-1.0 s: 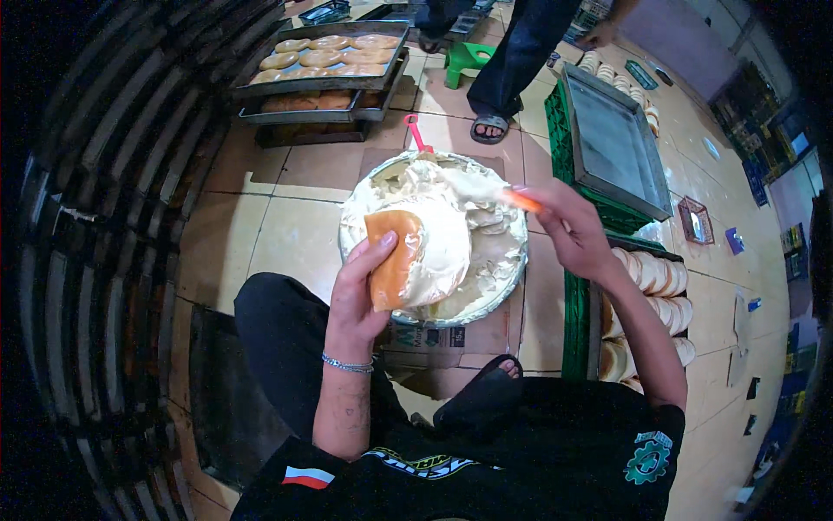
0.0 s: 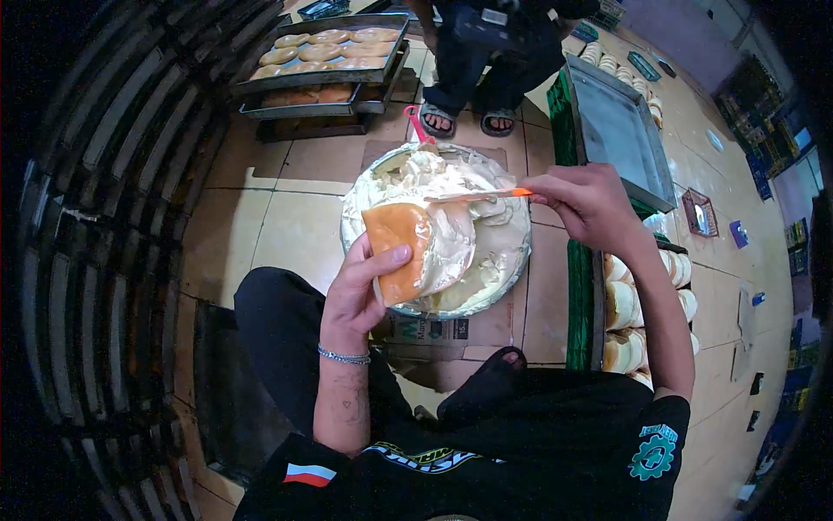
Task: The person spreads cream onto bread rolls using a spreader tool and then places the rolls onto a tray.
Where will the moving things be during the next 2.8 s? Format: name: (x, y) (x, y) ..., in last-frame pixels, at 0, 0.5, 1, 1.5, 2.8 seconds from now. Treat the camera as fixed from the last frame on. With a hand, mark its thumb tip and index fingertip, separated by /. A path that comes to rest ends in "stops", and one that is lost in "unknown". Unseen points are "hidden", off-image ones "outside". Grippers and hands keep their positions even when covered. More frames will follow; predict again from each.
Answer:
golden bread roll with cream: (416, 251) (365, 217) (391, 227) (380, 218) (385, 233)
orange-handled spreader: (488, 195) (438, 264) (475, 166) (453, 261) (514, 226)
left hand: (402, 248)/(409, 220) (346, 214)/(361, 197) (356, 221)/(379, 204) (352, 217)/(374, 197) (393, 232)/(384, 207)
right hand: (545, 200)/(529, 185) (507, 277)/(484, 258) (511, 196)/(508, 185) (498, 262)/(482, 252) (547, 223)/(544, 218)

